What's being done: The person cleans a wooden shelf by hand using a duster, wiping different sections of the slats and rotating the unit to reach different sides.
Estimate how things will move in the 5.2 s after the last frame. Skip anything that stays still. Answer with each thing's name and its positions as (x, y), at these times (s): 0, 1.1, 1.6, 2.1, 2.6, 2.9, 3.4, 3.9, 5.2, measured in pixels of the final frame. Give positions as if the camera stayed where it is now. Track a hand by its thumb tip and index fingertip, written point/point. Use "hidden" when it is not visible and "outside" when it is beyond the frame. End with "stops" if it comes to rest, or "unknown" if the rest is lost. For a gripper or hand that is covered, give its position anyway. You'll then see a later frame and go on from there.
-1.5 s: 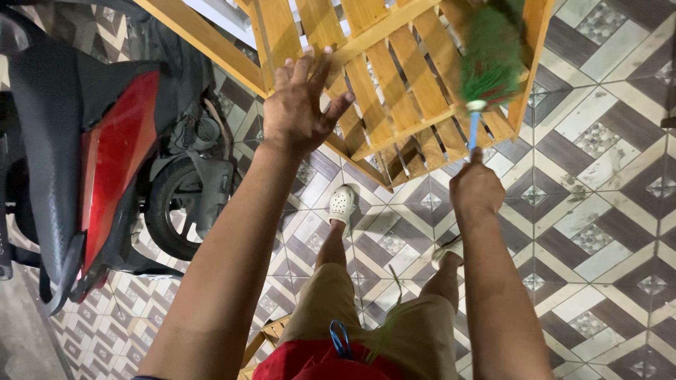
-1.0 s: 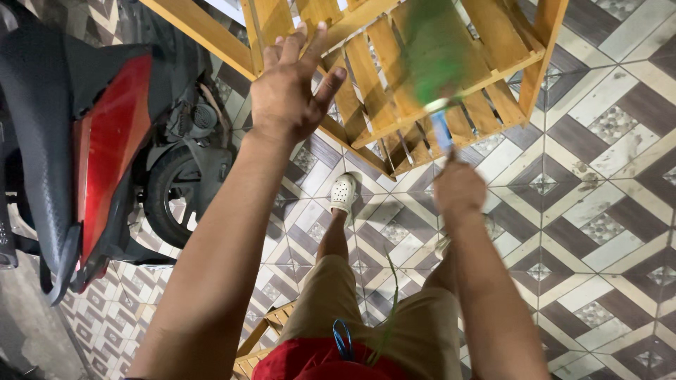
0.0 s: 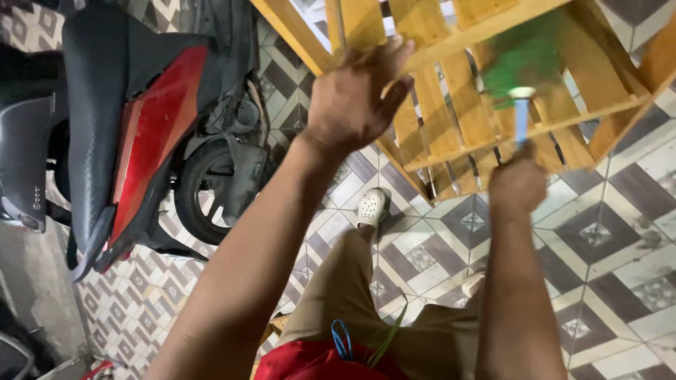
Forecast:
green duster with blue handle: (523, 69) (417, 100) (456, 100) (524, 71) (496, 32) outside (344, 101) (352, 89) (542, 41)
left hand: (411, 73)/(410, 37) (390, 89)/(400, 35) (474, 92)/(456, 18) (474, 95)/(464, 13) (473, 76)/(456, 11) (467, 63)/(449, 12) (463, 60)/(446, 13) (452, 59)/(436, 11) (433, 74)/(420, 21)
right hand: (515, 155)/(524, 151) (436, 164)/(451, 162) (514, 154)/(513, 154) (523, 159)/(532, 154) (455, 123)/(449, 117) (417, 125)/(418, 124) (373, 149)/(368, 146) (403, 154)/(389, 155) (570, 103)/(564, 104)

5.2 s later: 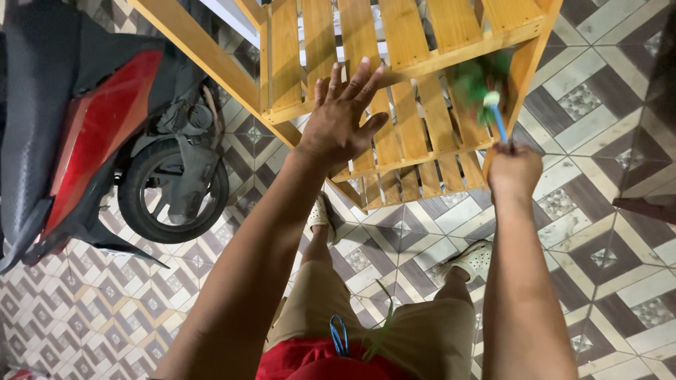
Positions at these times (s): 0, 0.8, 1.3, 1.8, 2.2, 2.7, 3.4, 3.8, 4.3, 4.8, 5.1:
green duster with blue handle: (485, 88) (503, 88) (520, 114) (528, 106) (491, 116) (375, 180) (334, 170) (370, 181) (471, 185) (504, 162) (486, 161)
left hand: (387, 116)/(379, 65) (384, 118)/(379, 66) (393, 111)/(388, 60) (443, 88)/(427, 24) (479, 104)/(473, 31) (483, 83)/(479, 29) (371, 102)/(360, 53) (335, 136)/(333, 94) (417, 209)/(407, 180) (411, 177)/(402, 149) (406, 191)/(411, 164)
right hand: (502, 146)/(498, 145) (530, 184)/(525, 181) (558, 196)/(554, 193) (567, 207)/(559, 203) (524, 214)/(523, 206) (429, 240)/(427, 235) (326, 236)/(328, 226) (433, 247)/(428, 234) (522, 275)/(519, 261) (496, 241)/(491, 233) (480, 224)/(471, 221)

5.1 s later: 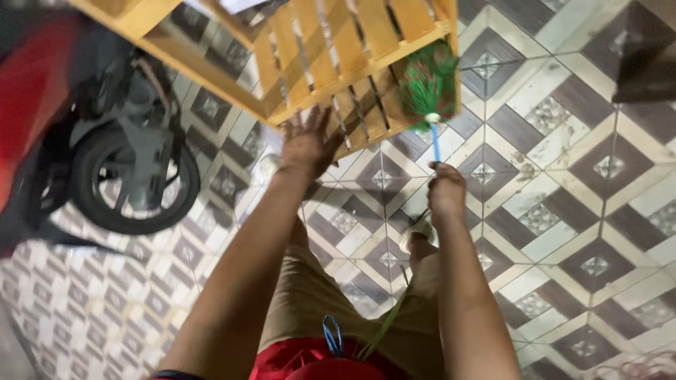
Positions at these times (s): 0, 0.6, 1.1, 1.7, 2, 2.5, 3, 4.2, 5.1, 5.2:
green duster with blue handle: (430, 90) (413, 89) (367, 100) (350, 117) (374, 101) (385, 101) (316, 158) (384, 145) (442, 129) (401, 122)
left hand: (340, 147)/(341, 115) (327, 127)/(311, 92) (317, 119)/(316, 98) (317, 128)/(310, 99) (315, 134)/(314, 98) (323, 135)/(323, 101) (322, 133)/(321, 100) (319, 134)/(316, 103) (318, 135)/(311, 103) (323, 134)/(314, 101)
right hand: (442, 165)/(432, 165) (427, 152)/(415, 152) (401, 151)/(396, 150) (374, 158)/(369, 155) (382, 149)/(376, 145) (381, 143)/(375, 137) (349, 193)/(348, 190) (426, 202)/(426, 203) (431, 196)/(434, 197) (413, 189)/(416, 188)

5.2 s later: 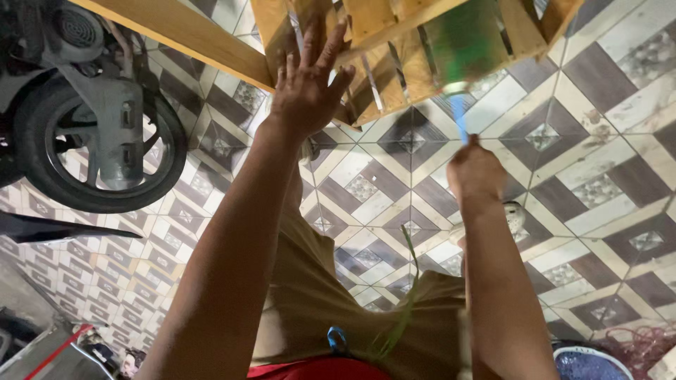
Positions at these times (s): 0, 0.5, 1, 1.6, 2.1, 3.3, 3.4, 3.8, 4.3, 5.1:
green duster with blue handle: (459, 53) (408, 60) (392, 60) (470, 14) (401, 52) outside outside (519, 13) (400, 68) (435, 40)
left hand: (357, 69)/(344, 17) (352, 79)/(339, 31) (351, 83)/(341, 35) (348, 72)/(339, 30) (337, 71)/(330, 33) (364, 87)/(346, 37) stops
right hand: (470, 147)/(473, 145) (448, 117)/(452, 120) (436, 107)/(441, 112) (493, 81)/(484, 73) (452, 94)/(446, 92) (553, 20)/(539, 22) (548, 37)/(537, 50) (532, 67)/(522, 67) (414, 106)/(400, 100) (469, 85)/(460, 91)

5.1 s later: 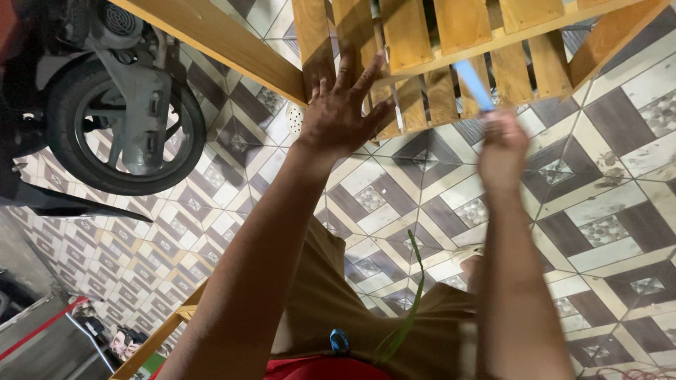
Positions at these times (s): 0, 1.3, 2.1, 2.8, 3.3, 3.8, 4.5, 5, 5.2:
green duster with blue handle: (465, 68) (391, 104) (434, 104) (562, 86) (603, 251) outside hidden hidden hidden
slatted wooden shelf: (433, 42) (433, 42) (433, 42) (433, 42) (433, 42) (294, 74) outside outside (112, 346)
left hand: (394, 105)/(381, 53) (390, 95)/(376, 46) (378, 85)/(368, 39) (370, 73)/(358, 39) (237, 18)/outside outside/(25, 21) outside outside/(121, 309) (111, 352)/(140, 289)
right hand: (493, 115)/(483, 120) (416, 162)/(419, 163) (502, 184)/(499, 202) (577, 192)/(576, 190) (601, 235)/(623, 226) outside unknown

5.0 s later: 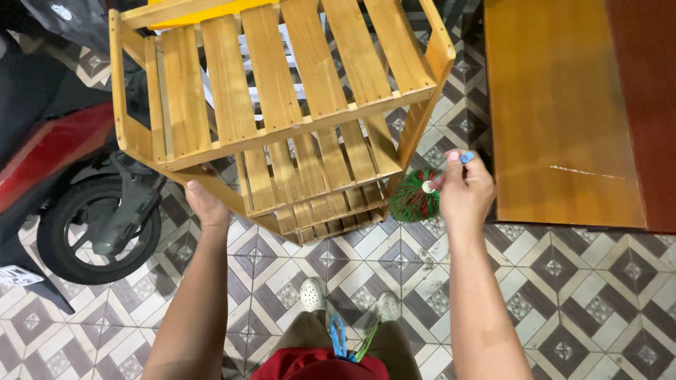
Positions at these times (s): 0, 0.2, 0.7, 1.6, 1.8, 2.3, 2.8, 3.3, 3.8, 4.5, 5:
green duster with blue handle: (418, 194) (426, 189) (446, 139) (430, 67) (413, 55) (290, 56) (280, 71) (256, 95) (316, 133) (333, 132) (327, 137)
slatted wooden shelf: (290, 121) (300, 124) (255, 118) (273, 113) (262, 126) (221, 133) (212, 138) (200, 132) (198, 133) (210, 129) (201, 126)
left hand: (191, 185)/(208, 175) (196, 188)/(209, 178) (158, 192)/(147, 189) (338, 43)/(330, 46) (304, 41)/(299, 42) (239, 58)/(222, 54) (166, 58)/(177, 58) (135, 60)/(163, 51) (129, 56)/(163, 56) (145, 52)/(169, 52) (137, 54)/(163, 52)
right hand: (453, 155)/(444, 159) (452, 165)/(453, 155) (451, 154)/(438, 157) (452, 176)/(448, 171) (437, 164)/(431, 157) (332, 170)/(321, 165) (319, 177)/(310, 174) (319, 207)/(317, 197) (338, 222)/(340, 220) (352, 208)/(342, 217) (351, 221)/(353, 218)

